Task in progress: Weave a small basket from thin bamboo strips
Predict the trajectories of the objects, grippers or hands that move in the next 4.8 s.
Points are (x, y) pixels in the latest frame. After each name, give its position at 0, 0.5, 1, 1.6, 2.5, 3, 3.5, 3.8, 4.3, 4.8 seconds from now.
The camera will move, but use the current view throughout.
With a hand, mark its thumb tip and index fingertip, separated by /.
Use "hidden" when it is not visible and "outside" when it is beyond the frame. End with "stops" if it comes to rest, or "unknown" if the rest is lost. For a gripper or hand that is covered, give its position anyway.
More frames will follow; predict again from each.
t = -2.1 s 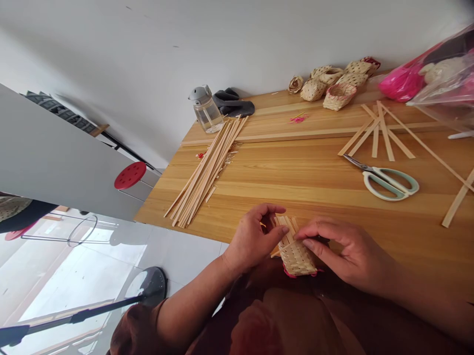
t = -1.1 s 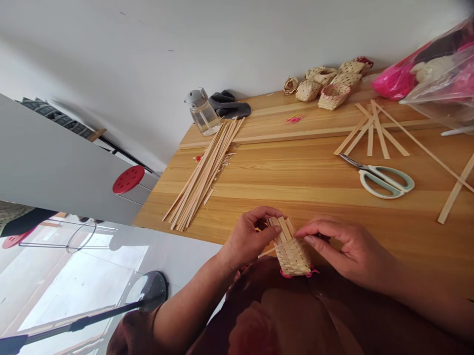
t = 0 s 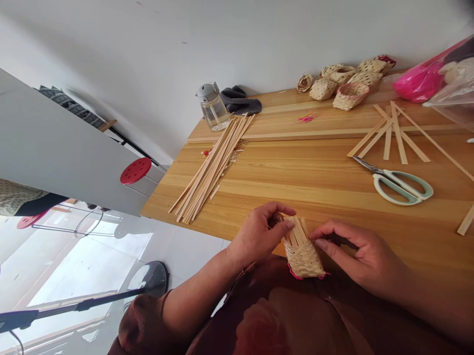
left hand: (294, 224)/(295, 216) (296, 224)/(291, 221) (298, 222)/(293, 221) (292, 222)/(294, 220) (295, 221)/(294, 218) (295, 223)/(296, 218) (295, 223)/(297, 216) (298, 228)/(298, 217) (302, 231)/(302, 214) (303, 232)/(296, 218)
right hand: (315, 240)/(309, 240) (315, 237)/(308, 235) (317, 235)/(310, 233) (318, 236)/(312, 240) (318, 234)/(310, 237) (316, 235)/(308, 238) (313, 234)/(306, 236) (312, 233)/(305, 233) (299, 227)/(298, 223) (299, 232)/(297, 226)

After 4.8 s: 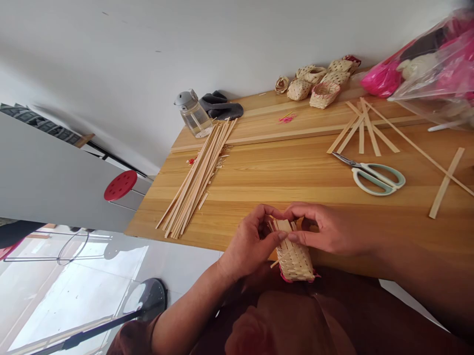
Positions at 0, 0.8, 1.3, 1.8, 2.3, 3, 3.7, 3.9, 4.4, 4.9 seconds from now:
left hand: (290, 235)/(283, 221) (287, 227)/(282, 228) (286, 229)/(279, 234) (283, 231)/(279, 235) (288, 234)/(281, 234) (289, 237)/(279, 229) (290, 234)/(284, 228) (294, 233)/(285, 217) (286, 229)/(282, 218) (288, 227)/(277, 218)
right hand: (286, 236)/(285, 229) (293, 244)/(295, 246) (293, 245)/(290, 250) (292, 246)/(293, 250) (287, 234)/(290, 241) (292, 236)/(292, 240) (297, 238)/(292, 241) (295, 240)/(295, 246) (292, 241)/(286, 246) (297, 239)/(289, 243)

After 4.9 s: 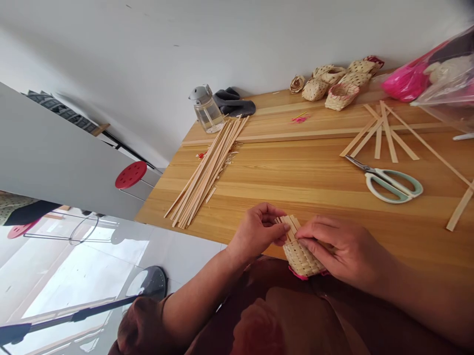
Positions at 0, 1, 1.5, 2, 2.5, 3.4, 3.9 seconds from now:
left hand: (296, 226)/(284, 216) (296, 223)/(285, 219) (298, 224)/(286, 221) (297, 222)/(285, 215) (288, 231)/(279, 230) (289, 247)/(285, 249) (292, 247)/(277, 246)
right hand: (304, 239)/(295, 242) (296, 230)/(304, 239) (295, 226)/(302, 236) (294, 230)/(299, 238) (298, 255)/(297, 231) (298, 268)/(304, 249) (298, 272)/(305, 241)

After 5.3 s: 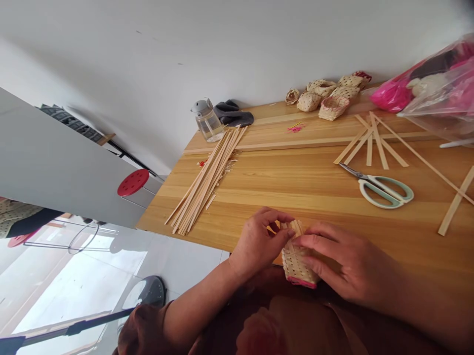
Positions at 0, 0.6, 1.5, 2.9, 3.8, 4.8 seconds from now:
small unfinished woven bamboo basket: (298, 259) (296, 256) (292, 260) (289, 260) (288, 258) (285, 259)
left hand: (291, 230)/(293, 221) (285, 228)/(283, 222) (290, 229)/(288, 229) (282, 227)/(281, 214) (270, 235)/(277, 238) (268, 246)/(275, 242)
right hand: (307, 259)/(291, 245) (308, 250)/(292, 242) (299, 243)/(297, 248) (289, 232)/(294, 240) (288, 240)/(283, 239) (293, 251)/(287, 250)

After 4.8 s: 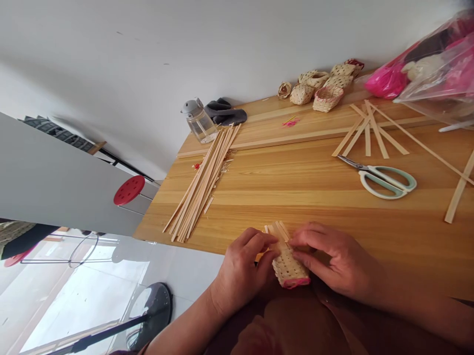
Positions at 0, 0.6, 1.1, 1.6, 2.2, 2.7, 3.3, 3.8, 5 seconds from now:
left hand: (270, 249)/(278, 245) (261, 248)/(270, 249) (255, 249)/(267, 249) (267, 248)/(271, 247) (273, 249)/(281, 255) (281, 262)/(279, 247) (295, 271)/(288, 250) (296, 276)/(289, 253) (295, 259)/(280, 237)
right hand: (297, 253)/(291, 252) (291, 255)/(290, 252) (288, 253)/(282, 247) (292, 254)/(290, 248) (286, 280)/(290, 256) (290, 274)/(295, 252) (289, 238)/(299, 246) (293, 238)/(305, 246) (289, 243)/(299, 255)

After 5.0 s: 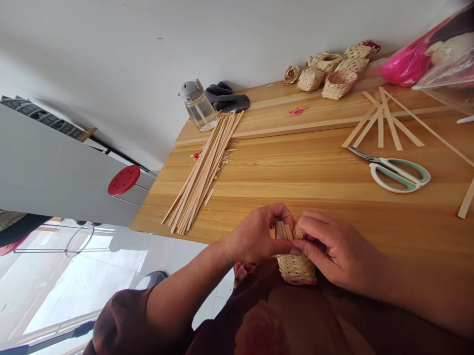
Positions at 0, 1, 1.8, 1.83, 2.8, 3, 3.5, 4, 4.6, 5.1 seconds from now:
small unfinished woven bamboo basket: (295, 260) (298, 257) (302, 263) (302, 263) (304, 264) (304, 263) (305, 263) (306, 265) (304, 261) (302, 259)
left hand: (305, 253)/(289, 231) (290, 227)/(284, 216) (299, 236)/(289, 225) (299, 237)/(289, 225) (310, 246)/(290, 225) (308, 243)/(289, 219) (298, 240)/(287, 229) (294, 240)/(300, 243) (298, 239)/(291, 242) (293, 233)/(286, 239)
right hand: (298, 237)/(309, 249) (299, 230)/(311, 244) (292, 236)/(291, 230) (291, 237)/(292, 232) unknown

